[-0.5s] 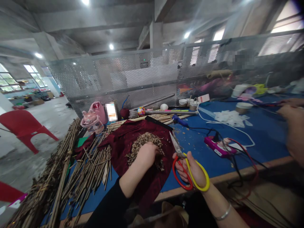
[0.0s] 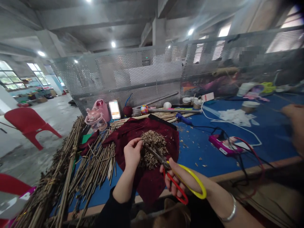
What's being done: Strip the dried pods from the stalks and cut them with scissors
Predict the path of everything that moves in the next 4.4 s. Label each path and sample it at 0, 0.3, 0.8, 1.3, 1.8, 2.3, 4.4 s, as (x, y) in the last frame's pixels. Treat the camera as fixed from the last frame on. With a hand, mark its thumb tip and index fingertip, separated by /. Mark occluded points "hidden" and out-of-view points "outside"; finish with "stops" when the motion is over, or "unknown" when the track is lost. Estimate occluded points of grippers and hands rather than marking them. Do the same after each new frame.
scissors with red and yellow handles: (174, 172) (168, 167) (167, 167) (170, 170) (168, 169) (176, 173) hidden
left hand: (142, 141)/(141, 139) (145, 144)/(146, 143) (146, 145)/(147, 145) (146, 144)/(145, 143) (147, 147)/(147, 148) (143, 143)/(144, 141) (145, 149)/(144, 148)
right hand: (167, 157)/(162, 173) (160, 151)/(155, 164) (158, 151)/(157, 164) (162, 155)/(159, 171) (158, 153)/(158, 165) (170, 160)/(167, 170) unknown

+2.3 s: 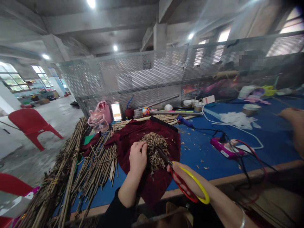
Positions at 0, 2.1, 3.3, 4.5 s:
left hand: (145, 145)/(146, 143) (147, 151)/(146, 150) (135, 166)/(135, 162) (140, 155)/(138, 156)

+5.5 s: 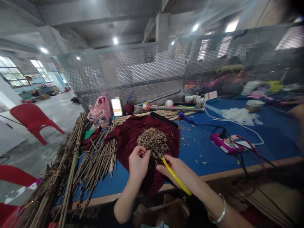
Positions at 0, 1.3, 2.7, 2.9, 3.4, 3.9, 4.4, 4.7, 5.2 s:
scissors with red and yellow handles: (170, 170) (164, 169) (195, 149) (195, 150) (169, 123) (162, 133) (167, 127) (166, 131) (165, 137)
left hand: (149, 150)/(146, 152) (151, 153)/(147, 155) (157, 135)/(159, 136) (152, 138)/(153, 137) (139, 124)/(141, 125) (142, 129)/(148, 131) (147, 134)/(148, 139) (152, 137)/(155, 139) (144, 130)/(145, 132)
right hand: (157, 166)/(162, 166) (153, 171)/(157, 157) (198, 139)/(185, 142) (198, 139)/(185, 142) (162, 124)/(162, 122) (153, 134)/(153, 129) (157, 127)/(161, 123) (155, 130)/(159, 125) (160, 144)/(156, 131)

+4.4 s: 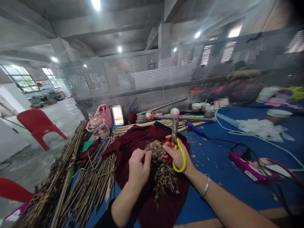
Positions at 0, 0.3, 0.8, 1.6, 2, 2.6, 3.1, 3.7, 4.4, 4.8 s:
scissors with red and yellow handles: (175, 146) (174, 151) (173, 158) (174, 159) stops
left hand: (151, 154)/(152, 159) (157, 158)/(161, 160) (147, 148)/(148, 150) (147, 149)/(149, 146) (148, 149)/(149, 152) (146, 151)/(145, 158) (147, 151)/(145, 157) (145, 150)/(144, 159) (149, 153)/(150, 158) (147, 151)/(149, 156)
right hand: (163, 145)/(167, 139) (160, 150)/(165, 142) (167, 169)/(161, 147) (168, 168)/(162, 152) (168, 174)/(160, 151) (165, 163)/(167, 161) (167, 169)/(162, 155) (167, 169)/(165, 156) (165, 168)/(170, 164) (167, 169)/(168, 161)

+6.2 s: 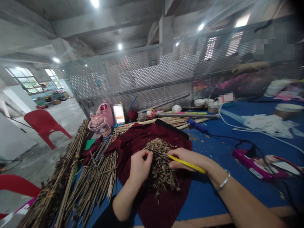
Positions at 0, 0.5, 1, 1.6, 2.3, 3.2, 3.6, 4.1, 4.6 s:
scissors with red and yellow handles: (177, 160) (186, 137) (182, 141) (180, 144) (181, 142) (176, 155) (179, 168) (176, 167) (178, 175)
pile of dried pods: (161, 165) (161, 165) (161, 165) (159, 166) (156, 166) (157, 168) (157, 171) stops
left hand: (151, 153)/(153, 158) (152, 138)/(152, 141) (162, 145)/(164, 144) (146, 154)/(142, 144) (138, 159)/(141, 147) (144, 147)/(142, 141) (150, 153)/(148, 151) (149, 155)/(151, 152) (151, 153)/(150, 152)
right hand: (169, 166)/(174, 165) (177, 138)/(176, 136) (172, 140)/(173, 135) (171, 141)/(171, 138) (174, 138)/(171, 137) (166, 157)/(167, 146) (166, 170)/(169, 162) (161, 168)/(171, 172) (165, 173)/(172, 179)

